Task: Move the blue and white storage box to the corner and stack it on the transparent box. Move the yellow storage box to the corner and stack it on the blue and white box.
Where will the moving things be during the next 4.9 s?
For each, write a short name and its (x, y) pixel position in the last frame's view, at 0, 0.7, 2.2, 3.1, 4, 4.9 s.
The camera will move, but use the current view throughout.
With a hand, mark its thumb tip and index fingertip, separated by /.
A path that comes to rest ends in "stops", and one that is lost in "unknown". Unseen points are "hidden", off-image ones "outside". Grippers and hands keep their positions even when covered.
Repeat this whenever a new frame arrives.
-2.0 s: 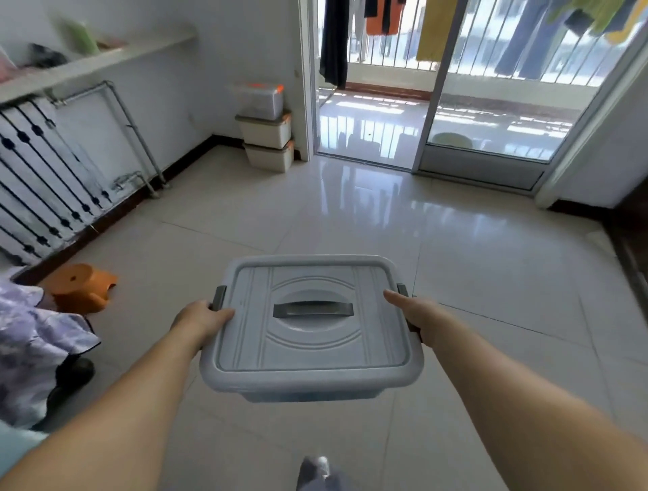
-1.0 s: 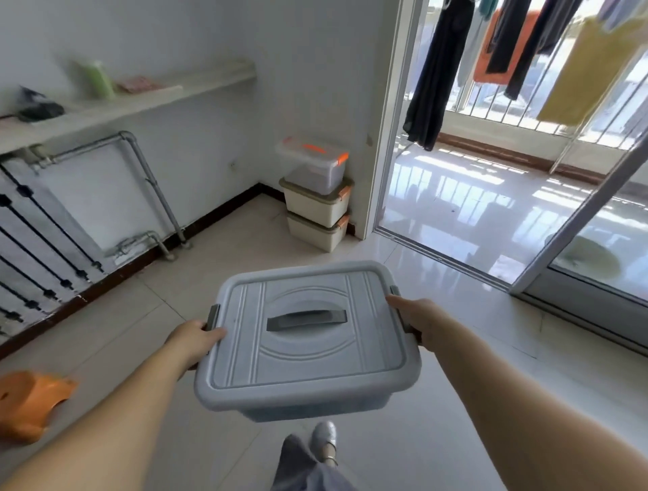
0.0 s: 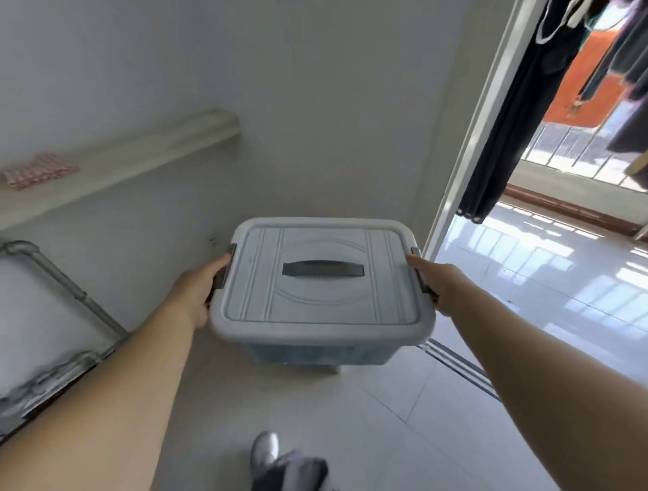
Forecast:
blue and white storage box: (323, 286) (320, 210) (313, 214) hidden hidden hidden
left hand: (235, 257)/(240, 269) (275, 187)/(276, 181) (289, 194)/(292, 178) (572, 409)/(573, 394) unknown
right hand: (403, 255)/(411, 274) (374, 219)/(377, 226) (370, 229)/(381, 239) outside unknown

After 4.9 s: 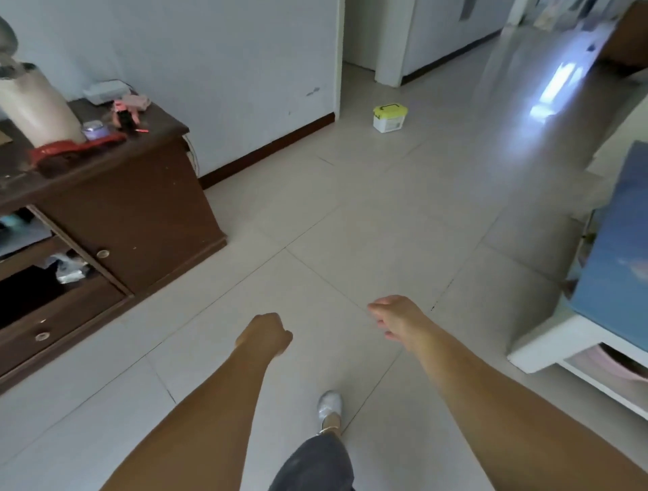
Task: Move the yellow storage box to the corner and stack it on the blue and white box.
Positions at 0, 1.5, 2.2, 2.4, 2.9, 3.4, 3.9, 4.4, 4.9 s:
yellow-lidded storage box: (390, 117) (390, 117) (390, 117) (390, 117) (390, 117) (390, 117) (390, 117) (391, 91) (389, 63)
left hand: (281, 333)/(276, 330) (397, 95)/(392, 100) (413, 58)/(406, 62) (406, 57)/(400, 61) (395, 57)/(390, 62) (390, 84)/(386, 90) (382, 111)/(374, 118) (382, 85)/(374, 93) (385, 56)/(383, 62)
right hand: (366, 307)/(369, 306) (446, 92)/(445, 98) (449, 54)/(451, 51) (438, 50)/(439, 48) (419, 54)/(419, 58) (407, 81)/(408, 83) (395, 106)/(399, 112) (395, 79)/(399, 85) (387, 50)/(388, 58)

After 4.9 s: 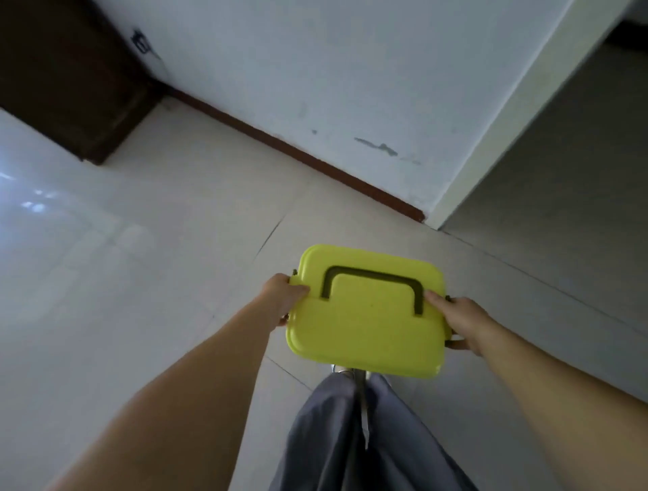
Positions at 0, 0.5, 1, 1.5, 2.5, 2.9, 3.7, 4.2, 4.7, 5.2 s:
yellow-lidded storage box: (368, 311) (186, 341) outside outside outside outside outside outside outside outside
left hand: (309, 285)/(301, 284) (86, 389)/(94, 394) outside outside outside outside outside outside outside outside
right hand: (424, 289)/(430, 304) (189, 290)/(227, 281) outside outside outside outside outside outside outside outside

